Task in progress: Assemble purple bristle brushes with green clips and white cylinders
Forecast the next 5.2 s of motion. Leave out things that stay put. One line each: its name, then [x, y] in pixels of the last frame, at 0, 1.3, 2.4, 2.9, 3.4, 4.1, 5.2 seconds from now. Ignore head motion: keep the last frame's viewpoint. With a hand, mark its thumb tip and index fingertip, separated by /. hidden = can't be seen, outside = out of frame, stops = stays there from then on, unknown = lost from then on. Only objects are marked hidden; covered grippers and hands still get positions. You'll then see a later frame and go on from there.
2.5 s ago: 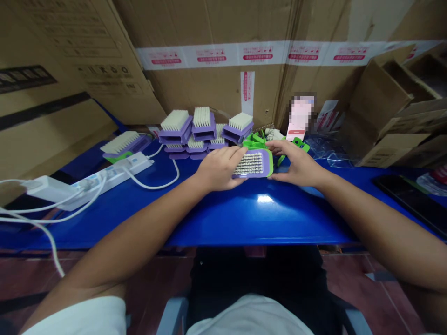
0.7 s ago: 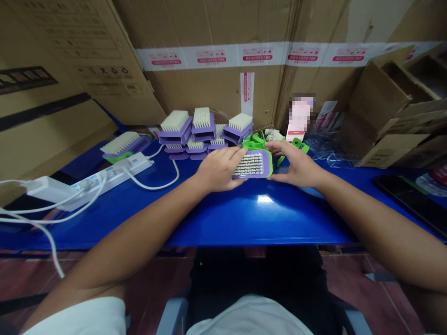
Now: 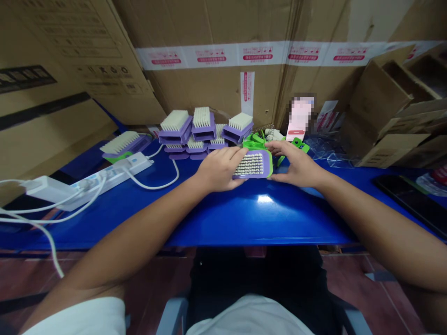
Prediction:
right hand: [267, 179]/[261, 148] [267, 179]/[260, 148] [267, 179]/[260, 149] [267, 179]/[260, 149] [267, 179]/[260, 149] [267, 179]/[260, 149] [279, 164]/[274, 135]

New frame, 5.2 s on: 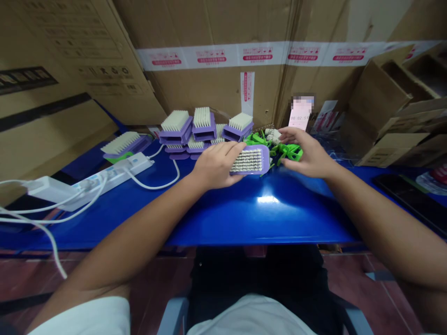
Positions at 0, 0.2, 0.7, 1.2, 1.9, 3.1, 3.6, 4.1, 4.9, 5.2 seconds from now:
purple brush with white bristles: [247, 160] [246, 157] [260, 169] [250, 166] [251, 182] [253, 179] [254, 177] [250, 168] [242, 150] [244, 168]
green end clip with metal spring: hidden hidden hidden [266, 173] hidden [280, 139] [279, 139] [321, 105] [324, 113] [323, 121]
left hand: [242, 172]/[245, 145] [240, 167]/[243, 140] [254, 177]/[261, 152] [247, 172]/[256, 156] [245, 203]/[261, 162] [242, 186]/[253, 166] [244, 185]/[254, 164] [245, 179]/[249, 155] [246, 173]/[234, 134] [245, 182]/[248, 152]
right hand: [279, 164]/[274, 135] [286, 147]/[287, 127] [280, 167]/[264, 134] [285, 143]/[267, 140] [269, 196]/[255, 159] [281, 148]/[279, 138] [278, 148]/[287, 143] [318, 116]/[312, 104] [331, 111]/[334, 114] [327, 115]/[330, 116]

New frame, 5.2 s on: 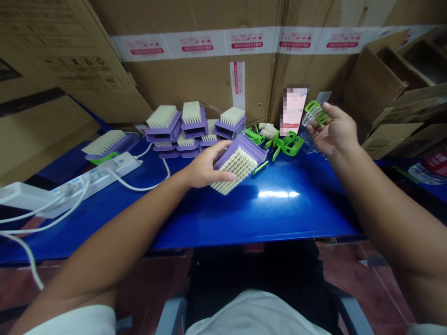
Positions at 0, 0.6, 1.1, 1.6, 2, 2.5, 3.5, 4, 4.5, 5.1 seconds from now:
purple brush with white bristles: [237, 165] [231, 184] [231, 184] [231, 182] stops
green end clip with metal spring: [317, 113] [307, 117] [305, 119] [302, 123] [301, 119] [324, 95] [306, 121] [294, 132] [292, 134] [290, 136]
left hand: [238, 180]/[241, 147] [236, 185]/[241, 177] [236, 186]/[240, 179] [236, 184]/[241, 176] [238, 182]/[243, 175] [237, 182]/[244, 175] [235, 183]/[244, 175] [229, 192]/[244, 167] [228, 194]/[244, 166] [234, 186]/[242, 170]
right hand: [322, 107]/[325, 108] [305, 108]/[305, 112] [297, 118]/[303, 116] [293, 119]/[302, 117] [285, 130]/[296, 124] [313, 97]/[312, 112] [305, 103]/[300, 124] [288, 121]/[285, 129] [287, 124]/[284, 131] [280, 127]/[281, 135]

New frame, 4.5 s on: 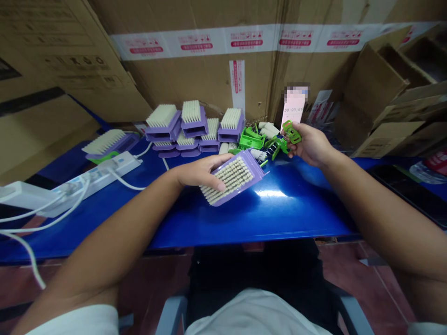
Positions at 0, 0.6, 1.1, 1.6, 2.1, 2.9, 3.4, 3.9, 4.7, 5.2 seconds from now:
green end clip with metal spring: [291, 133] [290, 135] [289, 140] [286, 142] [285, 143] [283, 145] [282, 145] [281, 146] stops
left hand: [227, 193]/[243, 165] [233, 185]/[241, 169] [234, 182]/[238, 172] stops
right hand: [286, 123]/[284, 130] [280, 126]/[280, 134] [279, 133]/[280, 137] [278, 135]/[279, 138] [277, 137]/[279, 138] [278, 142]/[280, 141] [278, 143]/[280, 143] [276, 144]/[278, 145] stops

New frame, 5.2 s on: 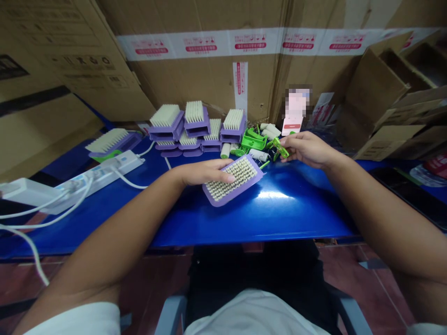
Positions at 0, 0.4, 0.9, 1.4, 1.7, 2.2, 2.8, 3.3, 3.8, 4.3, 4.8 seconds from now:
green end clip with metal spring: [281, 149] [280, 149] [279, 150] [278, 151] [278, 152] [277, 152] [277, 153] [276, 154] [275, 155] stops
right hand: [275, 147]/[279, 148] [274, 147]/[278, 149] [275, 148]/[277, 149] [274, 149]/[276, 150] [274, 149]/[275, 151] [271, 150]/[275, 153] [270, 150]/[275, 153] [268, 152]/[274, 154] [268, 154]/[271, 152] stops

